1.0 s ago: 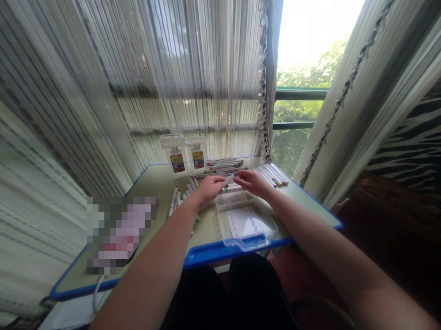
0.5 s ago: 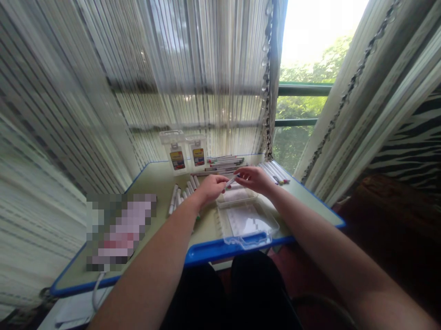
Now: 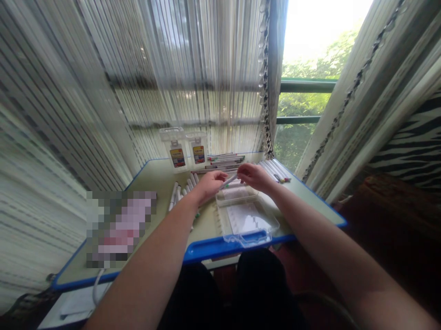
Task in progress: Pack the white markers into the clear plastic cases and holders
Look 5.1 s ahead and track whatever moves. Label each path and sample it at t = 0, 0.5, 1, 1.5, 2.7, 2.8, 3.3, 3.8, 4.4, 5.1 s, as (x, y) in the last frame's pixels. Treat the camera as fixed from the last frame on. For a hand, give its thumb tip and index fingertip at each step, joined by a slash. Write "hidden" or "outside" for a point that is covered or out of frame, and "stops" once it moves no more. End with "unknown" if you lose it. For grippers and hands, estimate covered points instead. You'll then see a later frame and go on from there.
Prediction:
left hand: (224, 185)/(230, 178) (226, 183)/(224, 175) (223, 184)/(226, 180) (223, 186)/(226, 184) (222, 189)/(224, 189) (223, 189)/(224, 189) (210, 185)/(211, 182) (207, 187)/(209, 175) (225, 184)/(231, 178) (227, 184)/(229, 179)
right hand: (238, 176)/(238, 176) (250, 168)/(248, 168) (250, 180)/(249, 179) (249, 181)/(248, 181) (248, 184)/(248, 185) (247, 183)/(247, 184) (242, 182)/(237, 179) (242, 181)/(239, 181) (238, 180)/(235, 172) (242, 177)/(247, 183)

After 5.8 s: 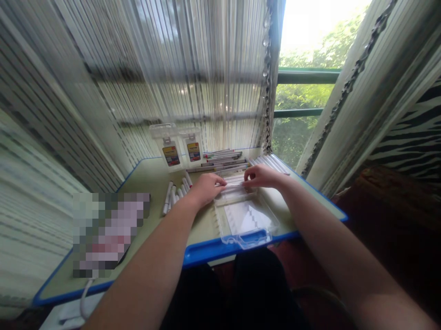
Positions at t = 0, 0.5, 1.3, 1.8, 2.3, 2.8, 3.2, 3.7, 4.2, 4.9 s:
white marker with red cap: hidden hidden hidden hidden hidden hidden hidden (204, 168) (227, 168) (228, 167)
left hand: (225, 187)/(227, 185) (223, 190)/(224, 188) (220, 192)/(226, 191) (219, 191)/(226, 191) (220, 181)/(224, 180) (196, 180)/(198, 180) (195, 185)/(195, 182) (205, 174)/(206, 170) (219, 175)/(225, 171) (217, 174)/(218, 169)
right hand: (244, 184)/(246, 184) (243, 184)/(247, 183) (244, 184)/(248, 183) (244, 186)/(242, 185) (236, 180)/(237, 182) (234, 174)/(234, 179) (234, 175)/(234, 179) (236, 173)/(235, 178) (233, 172)/(231, 168) (242, 164)/(242, 162)

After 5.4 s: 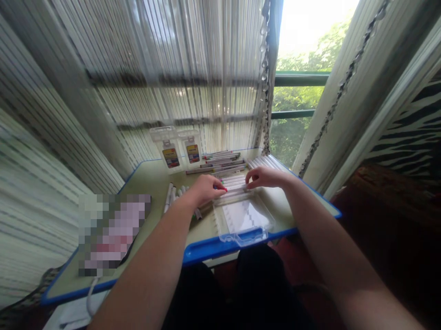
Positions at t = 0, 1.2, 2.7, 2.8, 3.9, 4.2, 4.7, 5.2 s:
white marker with dark cap: hidden hidden hidden hidden (218, 171) (217, 167) (229, 175) (236, 181)
left hand: (225, 192)/(225, 192) (223, 194)/(222, 195) (200, 191)/(207, 183) (199, 191)/(206, 184) (212, 163)/(206, 161) (230, 168)/(226, 169) (232, 183)/(231, 189) (226, 189)/(229, 185)
right hand: (247, 188)/(248, 186) (248, 190)/(249, 189) (238, 179)/(233, 168) (238, 179)/(233, 168) (227, 177)/(230, 182) (226, 181)/(228, 182) (235, 168)/(233, 166) (248, 171)/(248, 175)

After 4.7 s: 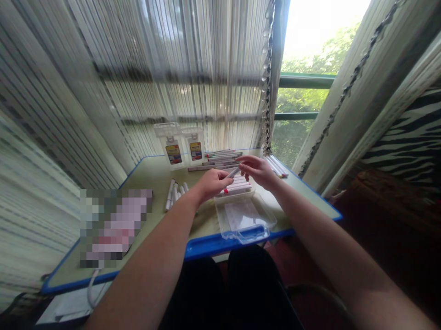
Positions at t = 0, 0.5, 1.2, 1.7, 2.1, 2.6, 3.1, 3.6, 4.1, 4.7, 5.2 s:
white marker with dark cap: (232, 173) (238, 180) (237, 199) (238, 198) (237, 198) (238, 197) (227, 205) stops
white marker with green cap: hidden hidden hidden hidden hidden hidden (189, 206) (189, 206) (189, 206) (182, 203) (185, 189)
left hand: (234, 181)/(232, 187) (227, 187)/(231, 184) (226, 198)/(224, 194) (224, 196)/(225, 193) (216, 196)/(222, 197) (217, 197)/(221, 198) (192, 196)/(192, 187) (182, 175)/(185, 172) (183, 190)/(186, 186) (176, 190)/(179, 188) (174, 186)/(175, 174)
right hand: (237, 167)/(235, 165) (250, 170)/(250, 175) (247, 189)/(246, 188) (248, 190)/(246, 190) (250, 188)/(245, 189) (249, 191)/(246, 192) (248, 191)/(243, 189) (240, 195)/(234, 191) (209, 194)/(205, 190) (188, 201)/(188, 196) (198, 193)/(197, 191)

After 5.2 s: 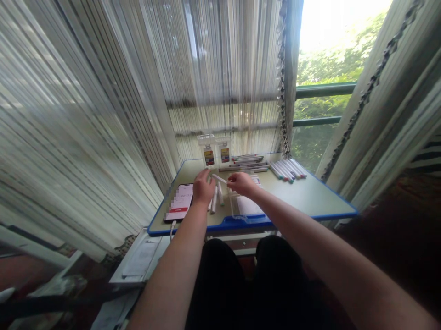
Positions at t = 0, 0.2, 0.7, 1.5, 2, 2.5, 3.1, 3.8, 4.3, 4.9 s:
white marker with green cap: (221, 180) (239, 191) (253, 185) (255, 186) (230, 172) (236, 181) (247, 181) (247, 192) stops
left hand: (212, 178)/(212, 170) (225, 183)/(228, 174) (239, 191)/(241, 187) (248, 188)/(246, 194) (237, 173)/(235, 177) (247, 187)/(245, 182) (240, 181)/(237, 176) (237, 191)/(237, 192) (238, 194)/(238, 193) (237, 195)/(238, 196)
right hand: (229, 184)/(228, 183) (246, 185)/(244, 181) (266, 185)/(266, 182) (267, 185)/(265, 179) (275, 178)/(269, 180) (259, 191)/(257, 183) (263, 184)/(260, 182) (260, 190)/(257, 189) stops

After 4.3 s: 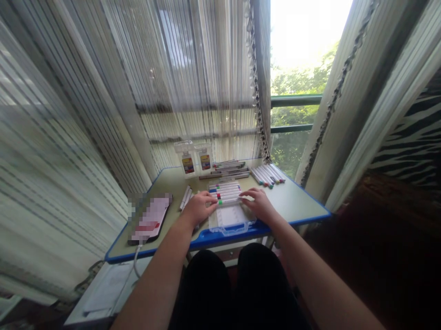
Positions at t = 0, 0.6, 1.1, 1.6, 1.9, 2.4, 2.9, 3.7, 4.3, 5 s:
white marker: hidden hidden hidden (199, 201) (202, 197) (212, 183) (227, 198) (230, 202) stops
left hand: (218, 204)/(219, 203) (218, 205)/(219, 206) (216, 203)/(217, 204) (203, 200)/(201, 198) (203, 200)/(201, 198) (208, 189)/(211, 184) (220, 199)/(224, 198) (218, 207)/(221, 206) (218, 208)/(221, 208) (212, 202)/(215, 203)

